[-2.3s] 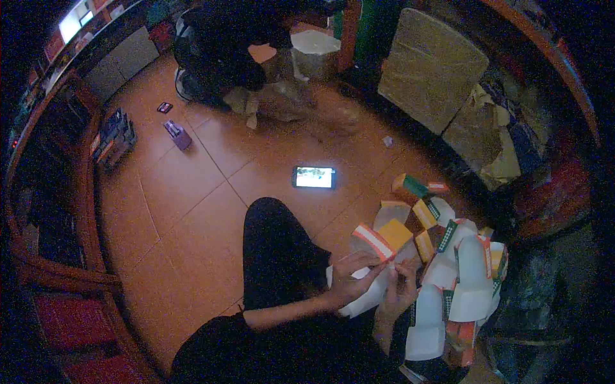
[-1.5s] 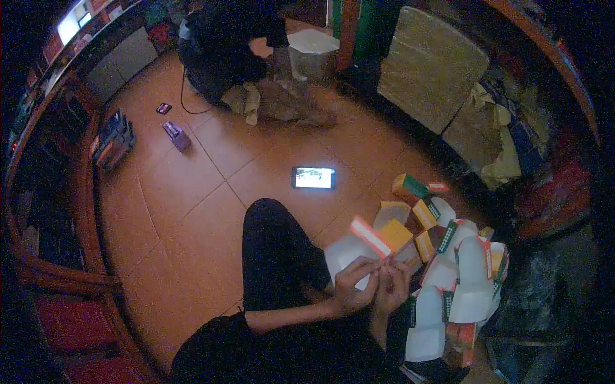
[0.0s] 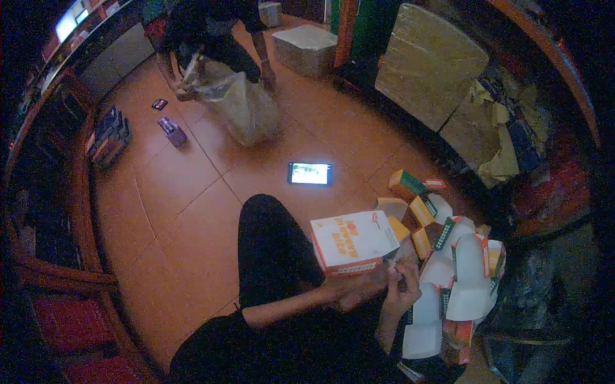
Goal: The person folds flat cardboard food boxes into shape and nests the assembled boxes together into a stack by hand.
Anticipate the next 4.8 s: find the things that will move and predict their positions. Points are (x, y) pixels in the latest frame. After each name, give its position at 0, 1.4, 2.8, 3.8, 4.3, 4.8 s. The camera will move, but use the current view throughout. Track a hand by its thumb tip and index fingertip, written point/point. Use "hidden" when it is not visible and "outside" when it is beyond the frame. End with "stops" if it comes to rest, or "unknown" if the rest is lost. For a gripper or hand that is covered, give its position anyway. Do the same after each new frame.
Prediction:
white, yellow and green cardboard food box: (354, 242) (364, 276) (349, 251) (383, 280) (356, 283) (367, 262)
left hand: (370, 282)/(376, 276) (372, 265)/(374, 251) (377, 270)/(380, 266) (349, 285)/(358, 271) (358, 258)/(361, 255) (361, 237)/(362, 226)
right hand: (391, 269)/(395, 269) (397, 269)/(404, 258) (385, 274)/(390, 271) (412, 263)/(415, 252) (374, 263)/(377, 256) (385, 270)/(384, 267)

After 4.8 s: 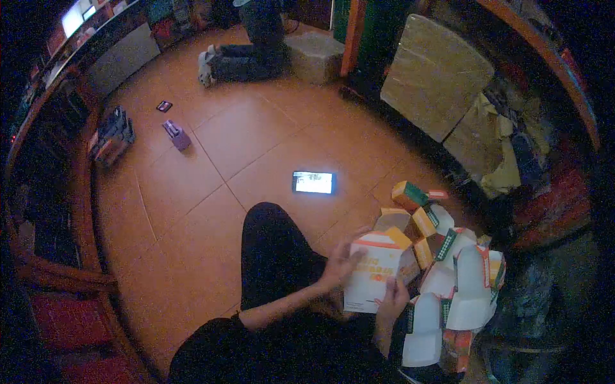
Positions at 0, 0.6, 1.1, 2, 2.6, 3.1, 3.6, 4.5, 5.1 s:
white, yellow and green cardboard food box: (373, 274) (363, 272) (348, 234) (363, 234) (359, 217) (359, 217) hidden hidden hidden
white, yellow and green cardboard food box: (403, 248) (403, 248) (403, 248) (404, 252) (370, 255) (381, 270) (363, 237) (373, 243) (387, 253)
white, yellow and green cardboard food box: (392, 219) (392, 219) (392, 219) (392, 219) (392, 219) (392, 219) (392, 219) (392, 219) (406, 225)
left hand: (365, 248)/(367, 237) (348, 264)/(352, 254) (338, 242)/(332, 233) (347, 253)/(346, 236) (342, 260)/(348, 237) (352, 257)/(356, 240) (344, 248)/(338, 238) (346, 252)/(335, 238) (344, 241)/(332, 228)
right hand: (388, 280)/(386, 277) (374, 276)/(378, 267) (388, 256)/(404, 241) (378, 256)/(406, 243) (362, 288)/(373, 262) (370, 264)/(387, 249) (360, 239)/(368, 233) (365, 248)/(380, 240) (405, 258)/(413, 248)

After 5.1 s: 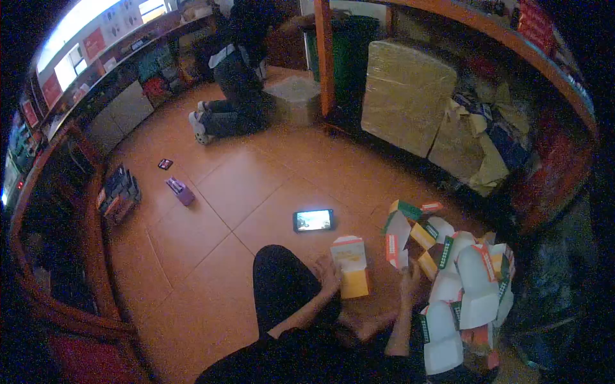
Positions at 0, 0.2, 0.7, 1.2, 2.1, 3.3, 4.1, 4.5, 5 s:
white, yellow and green cardboard food box: (397, 240) (386, 253) (373, 283) (363, 273) (375, 264) (375, 264) hidden hidden hidden
white, yellow and green cardboard food box: (477, 286) (477, 286) (477, 286) (477, 286) (480, 275) (382, 301) (366, 267) (360, 254) (360, 254)
white, yellow and green cardboard food box: (409, 209) (409, 209) (409, 209) (409, 209) (409, 209) (409, 209) (409, 209) (415, 203) (392, 257)
left hand: (342, 266)/(329, 257) (358, 274)/(350, 257) (376, 291)/(376, 279) (354, 281)/(343, 268) (355, 271)/(348, 265) (363, 302)/(361, 290) (358, 276)/(353, 267) (361, 278)/(360, 262) (389, 286)/(383, 258)
right hand: (404, 271)/(409, 261) (411, 272)/(414, 266) (394, 300)/(393, 279) (372, 267)/(376, 265) (490, 292)/(506, 285) (382, 293)/(394, 277) (406, 222)/(418, 211) (406, 217)/(420, 206) (394, 294)/(398, 267)

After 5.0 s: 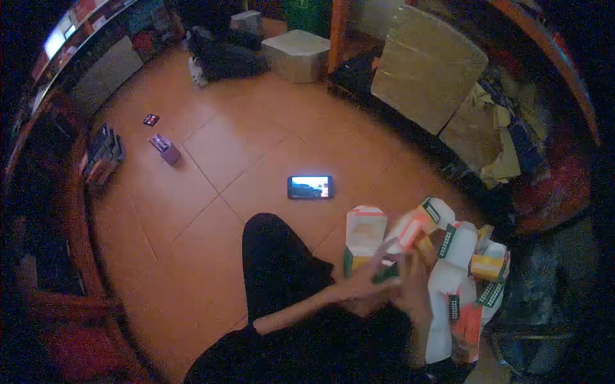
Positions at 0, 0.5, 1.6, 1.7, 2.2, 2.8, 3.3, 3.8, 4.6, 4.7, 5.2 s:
white, yellow and green cardboard food box: (399, 245) (397, 270) (363, 248) (365, 247) (377, 248) (377, 248) (377, 248) (377, 248) hidden hidden hidden
white, yellow and green cardboard food box: (489, 263) (489, 263) (489, 263) (489, 263) (489, 263) (509, 259) (388, 253) (385, 292) (371, 250) (371, 250) (380, 253)
left hand: (391, 275)/(388, 242) (374, 302)/(380, 257) (350, 254)/(342, 245) (354, 253)/(344, 243) (357, 254)/(348, 239) (362, 258)/(355, 247) (372, 264)/(377, 255) (374, 283)/(374, 268) (362, 258)/(351, 245) (362, 257)/(351, 243) (361, 258)/(359, 249)
right hand: (394, 283)/(402, 255) (399, 289)/(412, 272) (368, 248)/(371, 241) (371, 245)/(374, 241) (462, 276)/(472, 271) (495, 280)/(513, 272) (393, 302)/(402, 282) (386, 301)/(402, 277) (370, 252)/(380, 243) (373, 248)/(384, 241) (386, 247)/(404, 241)

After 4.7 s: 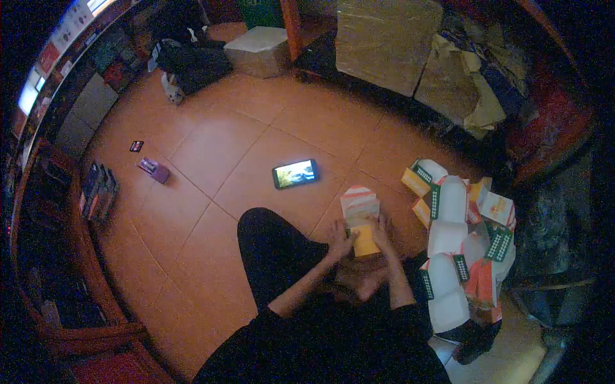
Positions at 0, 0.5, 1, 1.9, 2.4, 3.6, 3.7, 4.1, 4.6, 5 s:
white, yellow and green cardboard food box: (448, 214) (448, 214) (454, 213) (422, 232) (431, 237) (402, 244) (400, 245) (395, 253) (389, 256) (388, 256)
left hand: (357, 233)/(344, 221) (356, 234)/(353, 226) (360, 235)/(353, 225) (397, 266)/(393, 233) (408, 281)/(400, 244) (370, 254)/(359, 233) (366, 251)/(358, 231) (386, 275)/(373, 238) (384, 274)/(371, 244) (379, 266)/(371, 247)
right hand: (368, 222)/(379, 213) (378, 218)/(395, 208) (433, 212)/(448, 210) (435, 240)/(456, 222) (447, 242)/(449, 238) (420, 243)/(422, 242) (419, 244)/(421, 243) (413, 244)/(413, 245) (405, 245)/(404, 242) (400, 247)/(407, 240)

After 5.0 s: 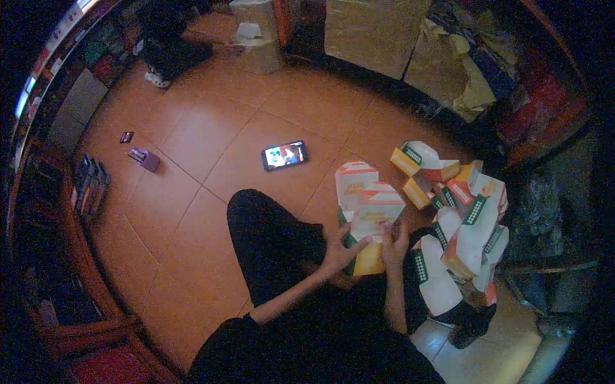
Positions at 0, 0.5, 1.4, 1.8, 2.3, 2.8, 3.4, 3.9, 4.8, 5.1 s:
white, yellow and green cardboard food box: (373, 228) (362, 202) (376, 199) (368, 194) (368, 194) (368, 194) hidden hidden hidden hidden
white, yellow and green cardboard food box: (465, 250) (465, 250) (465, 250) (468, 241) (452, 193) (390, 211) (363, 207) (362, 208) (365, 200) (365, 200)
white, yellow and green cardboard food box: (483, 213) (483, 213) (483, 213) (483, 213) (483, 213) (483, 213) (483, 213) (483, 213) (477, 234) (478, 211)
left hand: (367, 242)/(359, 224) (354, 219)/(343, 204) (356, 218)/(350, 209) (360, 219)/(351, 207) (403, 238)/(400, 204) (378, 243)/(370, 203) (357, 219)/(345, 205) (358, 217)/(345, 203) (373, 238)/(383, 221) (396, 240)/(395, 211)
right hand: (387, 224)/(395, 217) (372, 195)/(373, 192) (364, 205)/(371, 201) (457, 233)/(473, 223) (451, 237)/(461, 223) (395, 246)/(417, 213) (375, 211)/(380, 203) (370, 211)/(377, 202) (448, 240)/(466, 225) (467, 238)/(488, 218)

